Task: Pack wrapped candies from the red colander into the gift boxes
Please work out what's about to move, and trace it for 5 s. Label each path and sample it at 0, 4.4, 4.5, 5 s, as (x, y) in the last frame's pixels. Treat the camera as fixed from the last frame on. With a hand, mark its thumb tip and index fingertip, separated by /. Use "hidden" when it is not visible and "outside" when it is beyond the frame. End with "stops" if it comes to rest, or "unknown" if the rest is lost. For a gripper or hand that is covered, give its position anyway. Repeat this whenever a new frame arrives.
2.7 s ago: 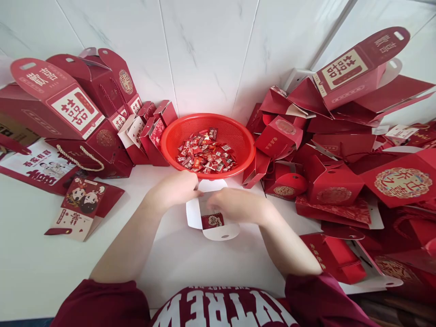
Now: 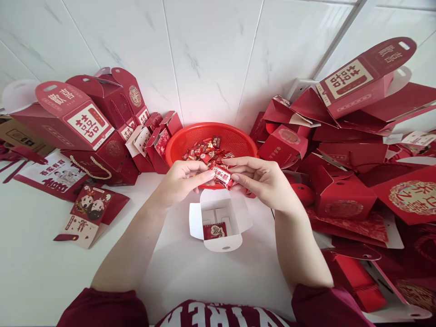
red candy with white label: (221, 175) (224, 232) stops
left hand: (217, 173)/(216, 179) (51, 161)/(79, 172) (154, 165)/(159, 170) (215, 171)/(213, 173)
right hand: (233, 178)/(224, 161) (216, 170)/(215, 166) (213, 166)/(215, 160) (225, 170)/(222, 166)

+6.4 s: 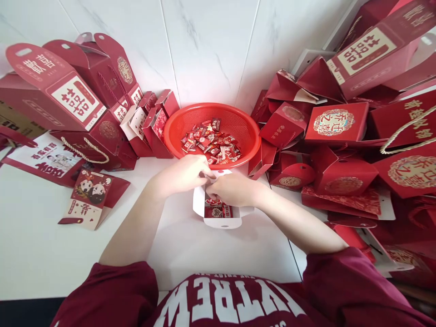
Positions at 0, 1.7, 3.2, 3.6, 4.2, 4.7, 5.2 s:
small red gift box with white interior: (221, 205) (218, 202) (219, 201) (219, 202) (216, 202) (219, 215) (219, 218)
left hand: (208, 180)/(215, 187) (204, 187)/(201, 192) (201, 190)/(201, 196) (206, 188)/(191, 195) (205, 199)/(208, 184) (217, 234)/(222, 206) (212, 220)/(216, 191)
right hand: (223, 192)/(222, 201) (228, 176)/(219, 182) (236, 210)/(228, 198) (233, 238)/(218, 207) (230, 214)/(232, 177) (228, 222)/(217, 199) (230, 219)/(215, 202)

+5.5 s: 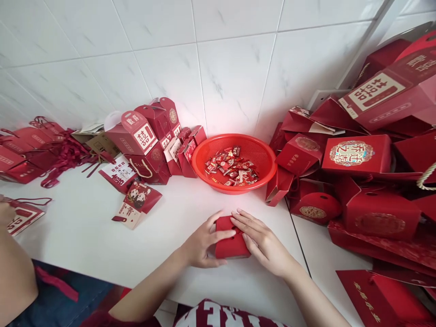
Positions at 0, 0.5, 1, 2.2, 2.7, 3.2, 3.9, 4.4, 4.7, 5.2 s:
small red gift box with white interior: (230, 238) (221, 235) (215, 233) (214, 232) (214, 232) (213, 234) (212, 234) (182, 216) (142, 200) (149, 186)
gift box with cartoon couple: (136, 202) (136, 202) (136, 202) (148, 205) (116, 242) (101, 217) (102, 197) stops
left hand: (227, 267)/(234, 232) (218, 267)/(223, 238) (133, 216)/(102, 225) (121, 216)/(124, 217) (92, 229)/(86, 217) (89, 214)/(78, 219) (119, 212)/(91, 210) (196, 231)/(191, 212) (152, 207)/(145, 193) (155, 196)/(145, 180)
right hand: (245, 237)/(231, 221) (236, 257)/(228, 225) (235, 253)/(222, 231) (235, 253)/(223, 230) (235, 252)/(223, 230) (235, 253)/(223, 231) (234, 253)/(223, 230) (230, 253)/(217, 235) (233, 246)/(223, 235) (234, 245)/(223, 234)

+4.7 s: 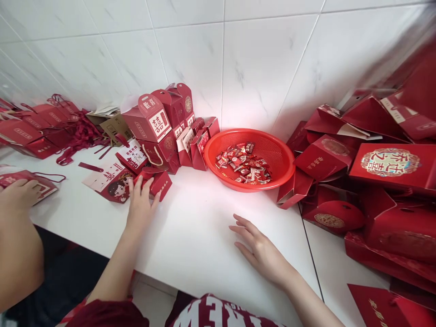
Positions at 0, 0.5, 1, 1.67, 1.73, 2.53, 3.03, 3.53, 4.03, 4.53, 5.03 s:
small red gift box with white interior: (155, 185) (161, 173) (155, 168) stops
red colander of candies: (249, 160) (249, 160) (249, 160) (249, 160) (249, 160) (249, 169) (247, 169) stops
double-happiness gift box: hidden (243, 164) (243, 164) (243, 162) (242, 162) (230, 92) (235, 115) (229, 121) stops
red gift box with cord handle: hidden (228, 141) (228, 141) (228, 141) (228, 141) (228, 141) (228, 141) (238, 172) (216, 127) (203, 138) (197, 148)
red gift box with gold emblem: hidden (274, 153) (274, 153) (274, 153) (274, 153) (274, 153) (274, 153) (267, 152) (263, 153) (285, 119) (290, 127)
double-happiness gift box: hidden (268, 128) (268, 128) (268, 128) (268, 128) (268, 128) (268, 128) (268, 128) (268, 128) (268, 128) (235, 148)
left hand: (160, 194)/(154, 179) (164, 183)/(155, 166) (181, 183)/(176, 166) (238, 171)/(241, 160) (237, 170)/(237, 163) (213, 106)/(209, 97) (236, 135)/(228, 123) (234, 169)/(234, 150) (194, 119)/(201, 119) (182, 120)/(195, 116) (172, 122)/(192, 125)
right hand: (241, 243)/(231, 230) (241, 242)/(231, 229) (250, 226)/(241, 215) (249, 184)/(252, 180) (247, 187)/(250, 182) (254, 209)/(258, 208) (265, 177)/(264, 172) (257, 159)/(275, 149) (262, 159)/(279, 145) (264, 135)/(274, 122) (232, 156)/(231, 141)

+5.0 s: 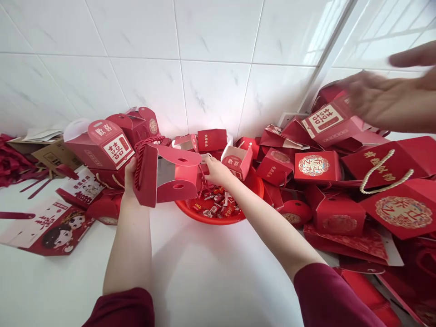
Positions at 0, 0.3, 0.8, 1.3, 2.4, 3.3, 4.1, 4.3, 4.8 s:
red colander of candies: (218, 191) (218, 191) (218, 191) (218, 191) (218, 191) (219, 234) (219, 229) (220, 230) (223, 231)
red gift box with cord handle: (167, 174) (165, 157) (175, 117) (204, 119) (209, 147) hidden hidden hidden (211, 157)
double-happiness gift box: (204, 171) (201, 176) (228, 129) (250, 151) stops
double-happiness gift box: (236, 162) (236, 162) (236, 162) (239, 176) (242, 206) (225, 154) (215, 156) (216, 153) (211, 229)
left hand: (136, 152)/(159, 152) (134, 154)/(150, 149) (168, 134)/(167, 122) (196, 134)/(187, 120) (203, 163)/(202, 150) (185, 200)/(191, 189) (181, 192)/(192, 186) (182, 192)/(192, 185) (213, 221)/(212, 228)
right hand: (205, 176)/(202, 162) (212, 176)/(208, 178) (242, 141)/(236, 141) (238, 160)/(239, 155) (244, 203)/(245, 199) (245, 219)/(240, 216) (219, 153)/(212, 152) (231, 155)/(230, 153) (233, 238)/(231, 252)

